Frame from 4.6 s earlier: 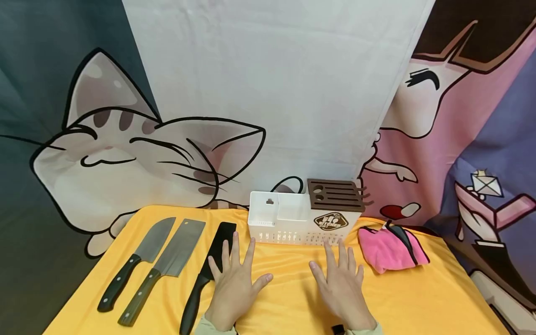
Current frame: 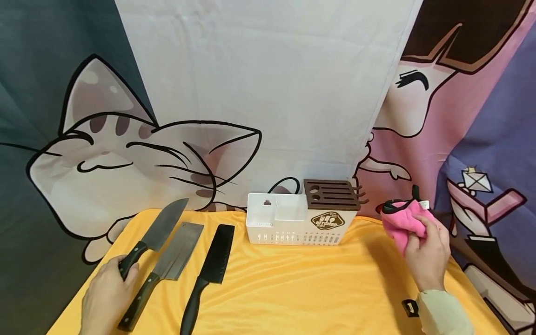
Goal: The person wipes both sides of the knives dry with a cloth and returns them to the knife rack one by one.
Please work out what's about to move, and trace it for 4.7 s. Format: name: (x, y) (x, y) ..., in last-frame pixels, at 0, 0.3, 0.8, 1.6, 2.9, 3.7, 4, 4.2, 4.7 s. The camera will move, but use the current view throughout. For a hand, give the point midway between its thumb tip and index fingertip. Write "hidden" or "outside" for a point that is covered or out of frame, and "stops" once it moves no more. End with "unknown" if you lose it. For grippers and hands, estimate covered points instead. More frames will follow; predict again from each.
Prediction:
steel knife with curved tip and black riveted handle: (152, 240) (168, 241) (198, 246) (242, 263) (271, 265) (273, 263) stops
pink cloth with black trim: (405, 223) (403, 224) (383, 234) (310, 259) (277, 277) (284, 262) (297, 255) (302, 252) (310, 248)
left hand: (127, 263) (143, 262) (172, 267) (219, 283) (250, 286) stops
right hand: (418, 224) (416, 224) (400, 232) (324, 261) (272, 278) (288, 260) (300, 253) (306, 251) (313, 251)

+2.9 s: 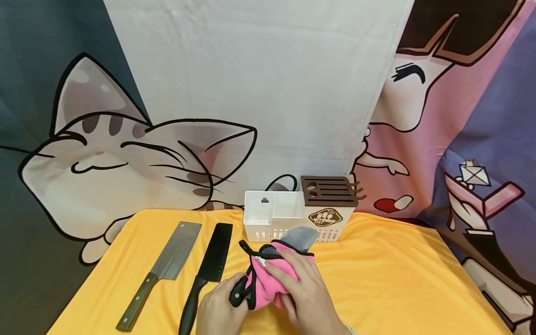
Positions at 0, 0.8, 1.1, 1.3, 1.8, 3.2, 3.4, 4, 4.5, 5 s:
pink cloth with black trim: (273, 275) (280, 261) (294, 253) (299, 250) (307, 246) (286, 274) (282, 276) (279, 277) (283, 272) (293, 261)
right hand: (268, 277) (285, 258) (297, 251) (303, 249) (310, 249) (289, 279) (285, 281) (276, 282) (282, 272) (294, 258)

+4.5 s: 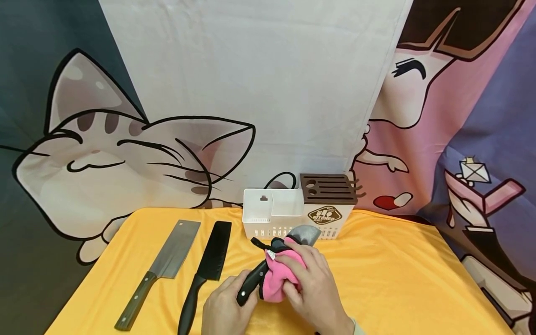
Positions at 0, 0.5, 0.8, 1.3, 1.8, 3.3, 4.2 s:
pink cloth with black trim: (282, 271) (293, 260) (301, 254) (306, 248) (312, 245) (320, 239) (317, 241)
left hand: (253, 284) (253, 285) (253, 285) (248, 281) (242, 280) (240, 281) (246, 282)
right hand: (281, 271) (293, 257) (302, 252) (311, 248) (315, 248) (325, 241) (323, 242)

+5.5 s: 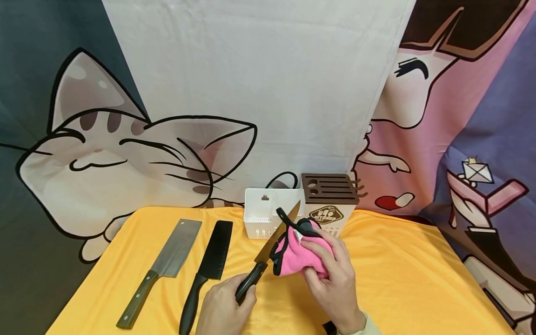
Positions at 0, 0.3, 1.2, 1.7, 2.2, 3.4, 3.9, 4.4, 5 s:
steel knife with curved tip and black riveted handle: (265, 255) (266, 258) (267, 251) (268, 251) (271, 251) (276, 262) (274, 260) (271, 257) (268, 255)
pink cloth with black trim: (301, 250) (294, 256) (275, 276) (273, 278) (273, 275) (306, 244) (311, 240) (305, 247) (293, 260)
left hand: (254, 286) (257, 290) (253, 299) (253, 300) (254, 303) (271, 302) (269, 300) (266, 297) (264, 295)
right hand: (305, 254) (298, 261) (275, 280) (270, 283) (269, 278) (310, 244) (317, 242) (308, 250) (295, 264)

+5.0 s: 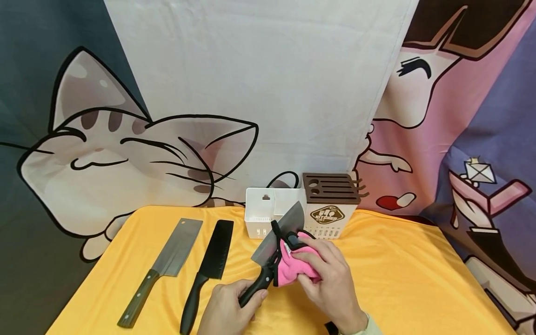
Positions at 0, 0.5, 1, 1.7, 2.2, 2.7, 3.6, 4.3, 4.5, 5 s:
steel knife with curved tip and black riveted handle: (269, 255) (270, 256) (272, 258) (272, 259) (277, 263) (279, 264) (273, 257) (264, 249) (260, 242) (256, 220)
pink cloth with black trim: (295, 260) (289, 267) (283, 271) (282, 267) (289, 256) (306, 246) (340, 230) stops
left hand: (265, 295) (267, 294) (265, 300) (267, 302) (273, 301) (274, 303) (266, 295) (250, 280) (242, 272) (232, 244)
right hand: (296, 264) (290, 273) (284, 277) (284, 267) (291, 254) (310, 243) (348, 226) stops

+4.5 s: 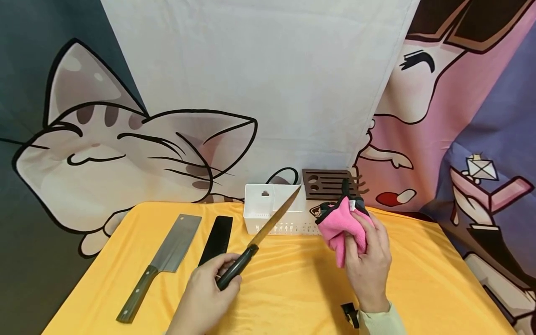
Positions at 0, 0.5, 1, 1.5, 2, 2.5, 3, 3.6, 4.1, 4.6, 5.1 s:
steel knife with curved tip and black riveted handle: (259, 239) (255, 217) (261, 194) (274, 179) (286, 158) (292, 155) (302, 147) (321, 152) (329, 154) (331, 162) (330, 166)
left hand: (240, 269) (231, 242) (225, 214) (240, 186) (255, 153) (270, 143) (290, 118) (318, 110) (339, 106) (334, 121) (329, 137)
right hand: (352, 222) (351, 223) (351, 223) (350, 223) (349, 223) (346, 224) (343, 225) stops

